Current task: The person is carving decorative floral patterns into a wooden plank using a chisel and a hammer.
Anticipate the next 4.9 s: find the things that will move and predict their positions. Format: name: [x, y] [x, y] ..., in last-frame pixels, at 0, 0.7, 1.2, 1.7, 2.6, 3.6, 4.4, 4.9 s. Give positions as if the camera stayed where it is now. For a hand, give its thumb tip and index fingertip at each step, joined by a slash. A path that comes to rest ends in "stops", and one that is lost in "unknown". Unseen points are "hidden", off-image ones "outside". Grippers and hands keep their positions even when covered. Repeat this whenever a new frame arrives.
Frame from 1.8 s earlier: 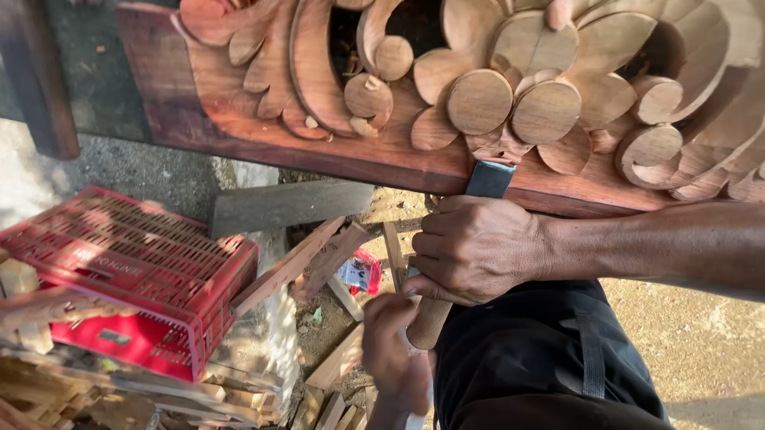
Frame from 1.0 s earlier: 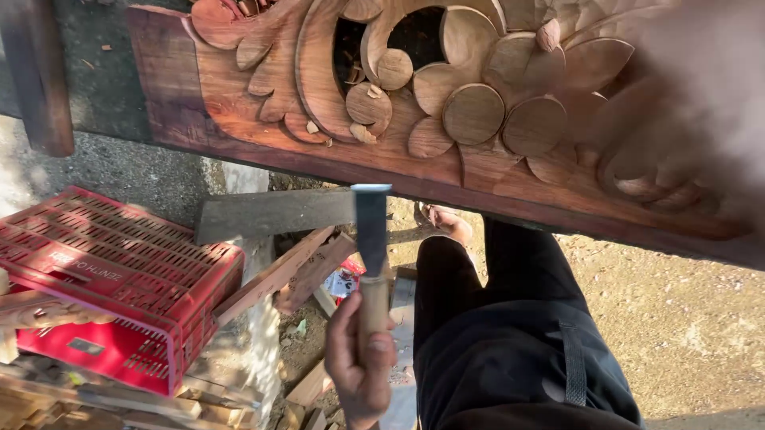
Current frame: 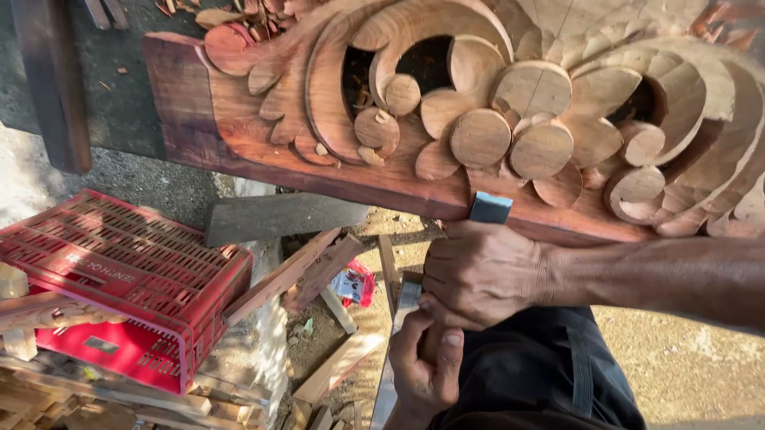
wood-handled flat chisel: [463, 275] [465, 270] [465, 255] [446, 263] [453, 267] [458, 259] [460, 261] [466, 266]
left hand: [453, 333]/[441, 319] [452, 335]/[443, 318] [434, 329]/[421, 297] [364, 394]/[359, 391] [438, 326]/[425, 319] [416, 369]/[400, 371] [441, 325]/[440, 311] [445, 331]/[434, 318]
right hand: [429, 314]/[454, 296] [427, 302]/[455, 286] [428, 289]/[453, 282] [415, 258]/[440, 258] [410, 299]/[441, 282] [421, 274]/[450, 266] [417, 323]/[456, 289] [419, 297]/[455, 286]

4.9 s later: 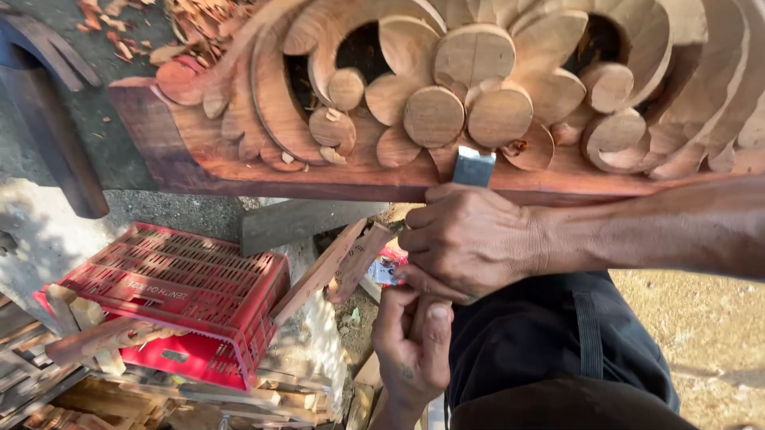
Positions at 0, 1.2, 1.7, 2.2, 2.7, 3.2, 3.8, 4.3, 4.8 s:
wood-handled flat chisel: [451, 242] [458, 243] [456, 298] [429, 286] [446, 255] [445, 260] [455, 255] [448, 259] [439, 260]
left hand: [440, 309]/[431, 298] [471, 325]/[456, 300] [441, 358]/[435, 314] [427, 348]/[420, 295] [449, 308]/[452, 299] [448, 316]/[449, 300] [462, 305]/[454, 296] [416, 346]/[423, 319] [433, 353]/[434, 364]
right hand: [405, 280]/[442, 264] [434, 297]/[467, 270] [491, 171]/[498, 127] [484, 276]/[459, 206] [414, 310]/[437, 277] [413, 299]/[437, 275] [421, 293]/[444, 273] [416, 290]/[444, 272] [412, 287]/[438, 272]

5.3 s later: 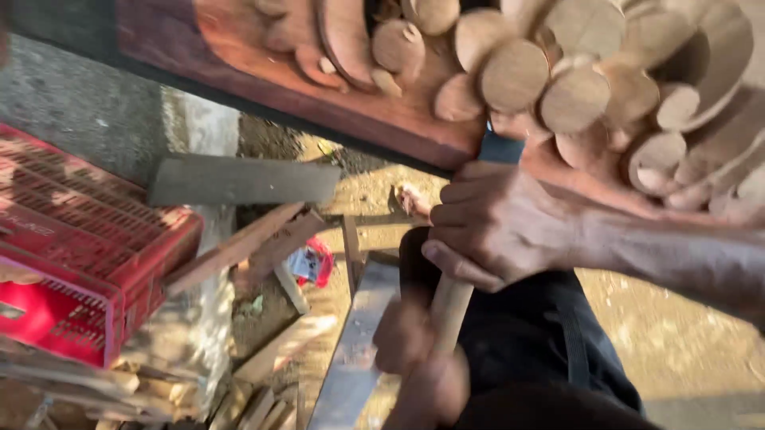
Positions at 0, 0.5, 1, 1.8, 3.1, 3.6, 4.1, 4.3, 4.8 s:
wood-handled flat chisel: [471, 236] [501, 218] [494, 213] [496, 198] [495, 188] [481, 180] [492, 237] [500, 217] [507, 212]
left hand: [420, 372]/[415, 370] [485, 336]/[463, 343] [488, 282]/[482, 253] [486, 262]/[487, 261] [476, 258]/[483, 250] [457, 260]/[460, 237] [476, 303]/[482, 290] [489, 288]/[501, 282] [494, 284]/[488, 272]
right hand: [439, 235]/[473, 232] [452, 241]/[492, 237] [458, 292]/[477, 238] [449, 232]/[482, 227] [456, 226]/[470, 219] [445, 209]/[441, 198] [458, 310]/[470, 263] [451, 277]/[489, 250] [462, 254]/[495, 244]

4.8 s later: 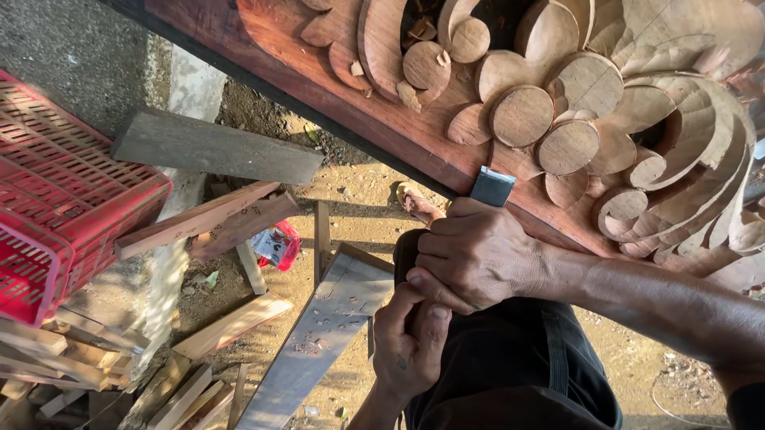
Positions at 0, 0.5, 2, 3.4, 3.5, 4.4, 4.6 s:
wood-handled flat chisel: [458, 247] [455, 259] [477, 241] [472, 252] [474, 251] [479, 246] [479, 246]
left hand: [439, 307]/[435, 296] [430, 315]/[426, 309] [453, 307]/[449, 301] [454, 313]/[445, 304] [455, 313]/[448, 303] [458, 310]/[454, 299] [458, 309]/[454, 300]
right hand: [416, 278]/[444, 274] [412, 298]/[444, 283] [442, 276]/[470, 271] [435, 289]/[461, 277] stops

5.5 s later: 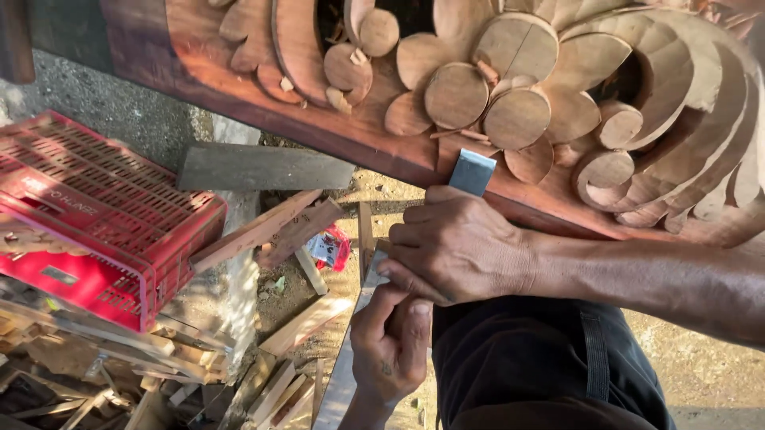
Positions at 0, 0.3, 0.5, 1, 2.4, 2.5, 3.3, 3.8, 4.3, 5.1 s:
wood-handled flat chisel: [439, 234] [439, 229] [435, 223] [433, 255] [466, 247] [461, 237] [397, 292] [425, 252] [429, 232] [450, 250]
left hand: [420, 301]/[423, 291] [416, 291]/[420, 281] [406, 282]/[406, 275] [415, 318]/[431, 317] [478, 323]/[472, 308] [469, 318]/[471, 313] [388, 351]/[379, 311] [416, 314]/[423, 300] [415, 297]/[419, 284] [449, 314]/[455, 293]
right hand: [386, 278]/[414, 265] [381, 270]/[414, 257] [381, 261]/[412, 249] [387, 319]/[411, 285] [416, 296]/[447, 277] [416, 309]/[449, 291] [547, 224]/[568, 169] [384, 312]/[415, 277] [377, 276]/[416, 259] [413, 338]/[424, 288]

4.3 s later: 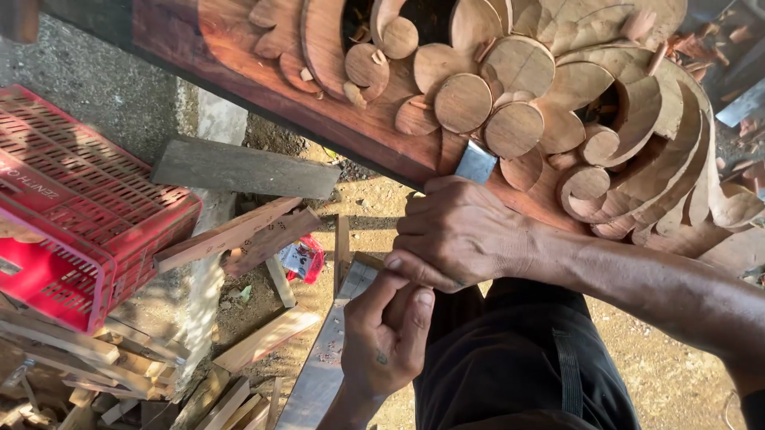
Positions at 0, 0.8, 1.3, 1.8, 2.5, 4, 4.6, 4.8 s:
wood-handled flat chisel: [439, 229] [454, 250] [456, 259] [466, 253] [463, 249] [464, 246] [461, 251] [562, 343]
left hand: [422, 292]/[424, 280] [447, 314]/[452, 294] [462, 318]/[464, 303] [473, 312]/[469, 297] [467, 320]/[477, 312] [461, 311]/[463, 301] [470, 326]/[458, 329] [553, 356]/[544, 381]
right hand: [387, 269]/[424, 255] [420, 332]/[431, 284] [414, 312]/[453, 287] [420, 304]/[461, 284] [425, 320]/[464, 285] [421, 289]/[458, 275] [421, 285]/[455, 267] [488, 322]/[514, 304]

